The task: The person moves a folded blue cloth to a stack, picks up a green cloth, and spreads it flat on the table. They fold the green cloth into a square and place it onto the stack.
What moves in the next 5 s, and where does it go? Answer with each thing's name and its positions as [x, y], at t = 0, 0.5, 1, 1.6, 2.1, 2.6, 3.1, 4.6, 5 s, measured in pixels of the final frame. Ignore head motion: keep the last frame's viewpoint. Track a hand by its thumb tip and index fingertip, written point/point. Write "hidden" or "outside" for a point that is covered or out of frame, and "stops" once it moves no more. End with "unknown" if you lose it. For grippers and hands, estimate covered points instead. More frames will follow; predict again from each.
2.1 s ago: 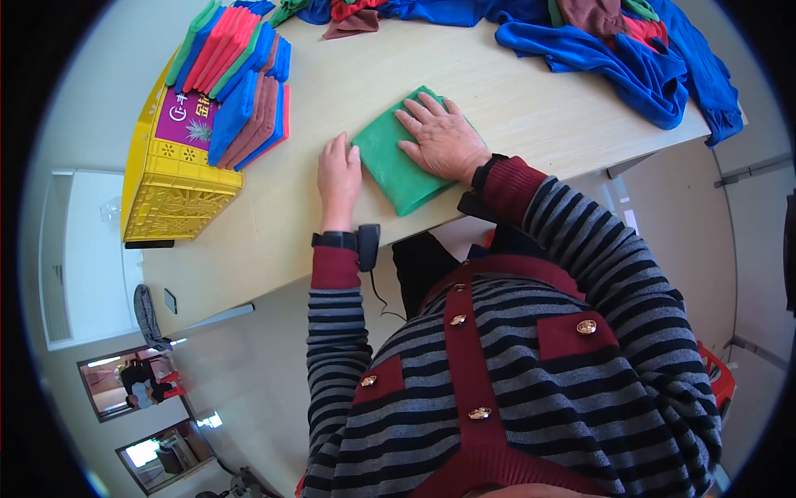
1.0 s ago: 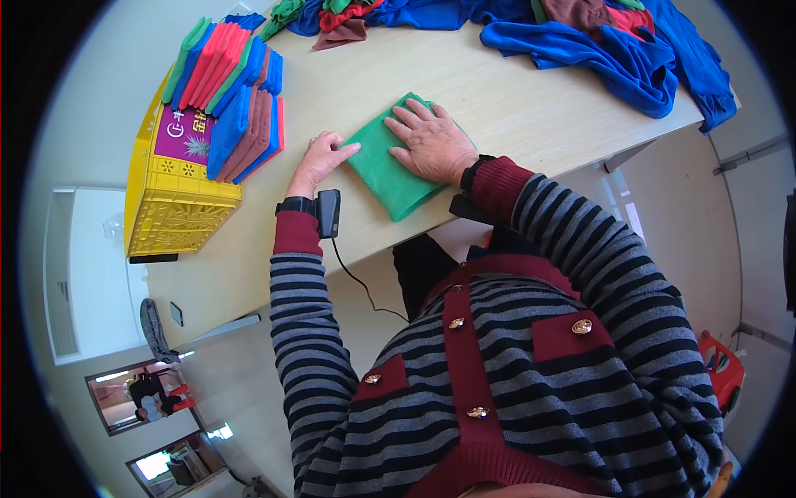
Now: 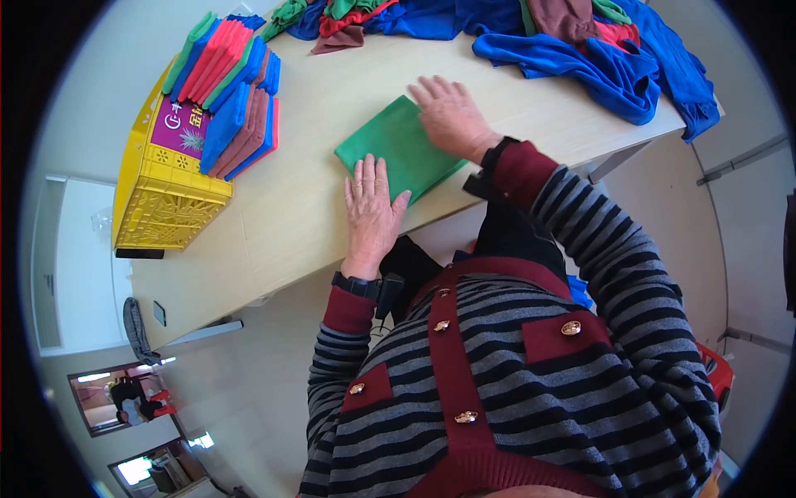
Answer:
left hand: [407, 193]/[378, 159] [407, 194]/[379, 160] [406, 211]/[381, 177] [396, 211]/[377, 182] [386, 194]/[372, 171] [406, 160]/[385, 134] [404, 163]/[379, 133] [410, 202]/[380, 170] [329, 182]/[320, 157]
right hand: [415, 115]/[411, 87] [389, 147]/[383, 119] [421, 123]/[419, 95] [391, 161]/[383, 133] [420, 142]/[416, 115] [400, 152]/[393, 123] [408, 147]/[402, 119] [391, 166]/[382, 135] [403, 213]/[391, 177]

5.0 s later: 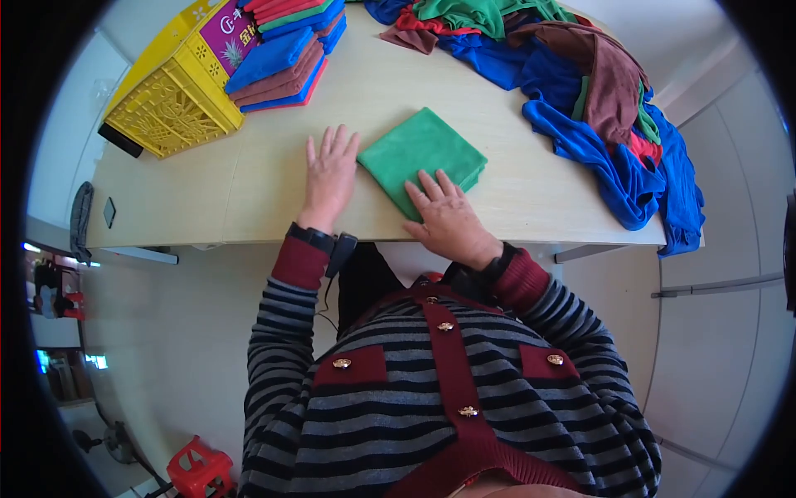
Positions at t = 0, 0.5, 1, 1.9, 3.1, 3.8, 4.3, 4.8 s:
folded green cloth: [422, 163] [418, 168] [418, 171] [407, 178] [417, 167] stops
left hand: [351, 161]/[354, 134] [407, 180]/[393, 146] [396, 181]/[391, 148] [401, 178]/[381, 144] [398, 157]/[393, 136] [407, 164]/[391, 136] [396, 173]/[383, 146] [425, 157]/[415, 128]
right hand: [412, 220]/[414, 183] [404, 163]/[403, 138] [404, 182]/[409, 151] unknown

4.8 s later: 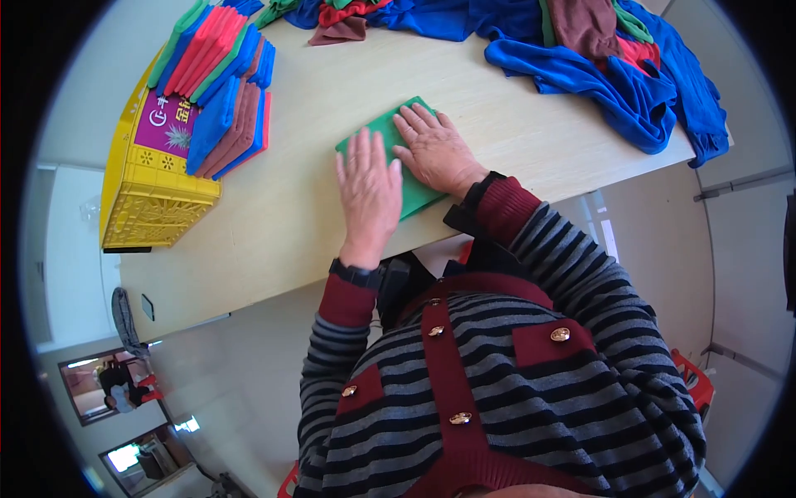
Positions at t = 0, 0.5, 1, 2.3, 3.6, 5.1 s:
left hand: [393, 161]/[371, 135] [397, 160]/[371, 133] [357, 172]/[329, 156] [378, 181]/[348, 160] [368, 165]/[341, 142] [382, 172]/[362, 146]

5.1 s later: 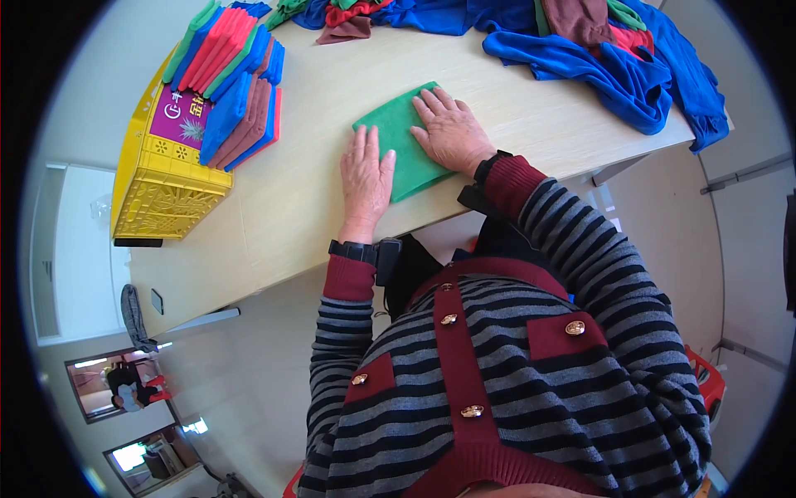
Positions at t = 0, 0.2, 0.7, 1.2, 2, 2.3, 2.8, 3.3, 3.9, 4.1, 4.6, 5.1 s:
folded green cloth: [410, 142] [410, 142] [410, 142] [410, 142] [410, 142] [410, 142] [410, 142] [410, 142] [410, 142] [410, 142] [410, 142] [409, 161]

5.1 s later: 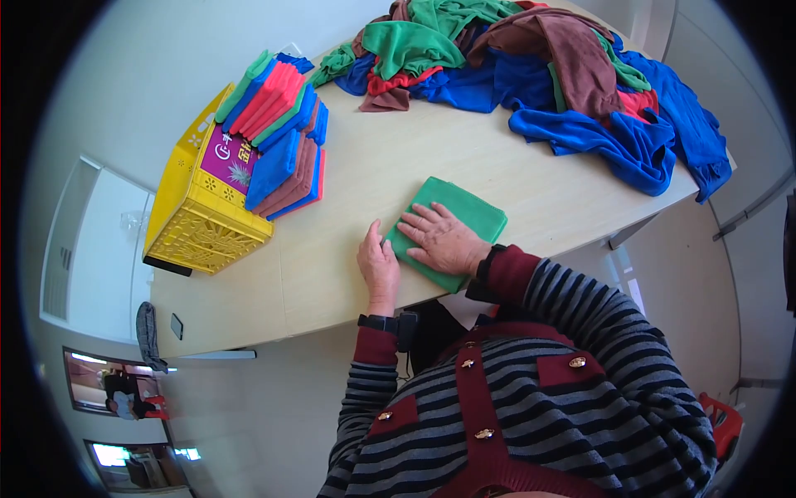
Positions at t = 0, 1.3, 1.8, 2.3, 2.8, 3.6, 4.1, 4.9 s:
folded green cloth: [446, 233] [439, 233] [451, 233] [441, 237] [441, 237] [436, 246] [398, 290] [268, 162]
left hand: [386, 243]/[376, 222] [448, 220]/[427, 194] [423, 229]/[409, 208] [407, 257]/[395, 241] [437, 236]/[422, 212] [417, 290]/[398, 270] [379, 312]/[382, 298] [246, 170]/[253, 167]
right hand: [412, 255]/[403, 225] [453, 215]/[450, 188] [487, 200]/[488, 177] [465, 240]/[463, 227] [435, 250]/[435, 214] [444, 240]/[443, 206] [415, 279]/[407, 244] [464, 256]/[460, 223]

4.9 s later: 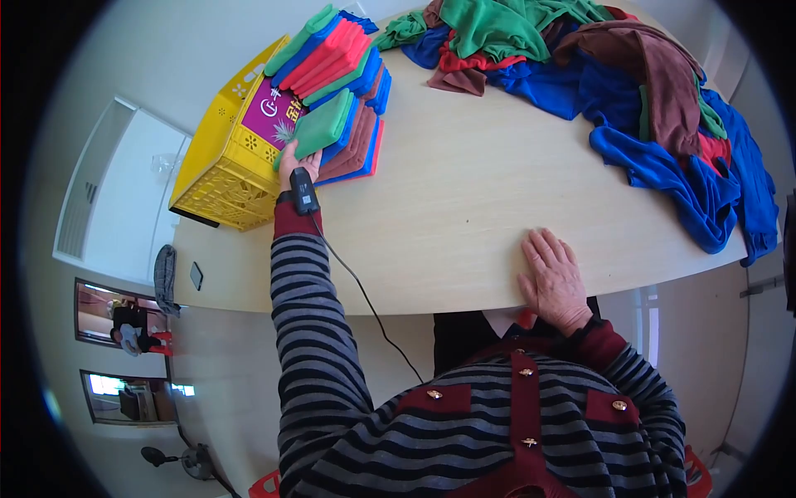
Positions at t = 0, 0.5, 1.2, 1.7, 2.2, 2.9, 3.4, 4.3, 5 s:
loose green cloth: [493, 27] [493, 27] [493, 27] [493, 27] [493, 27] [486, 24] [481, 132] [485, 171] [461, 205]
left hand: [293, 133]/[302, 130] [332, 168]/[339, 168] [453, 245]/[451, 248] [451, 243]/[450, 245] [454, 241]/[453, 242] [454, 243]/[453, 243] [454, 241]/[452, 243] [468, 151]/[462, 151] [392, 186]/[380, 183]
right hand: [525, 277]/[528, 240] [531, 277]/[539, 241] [529, 274]/[528, 240] [556, 74]/[554, 64] [534, 52]/[544, 40] [535, 61]/[540, 62] [523, 245]/[525, 251] [495, 205]/[486, 196] [548, 153]/[543, 145]

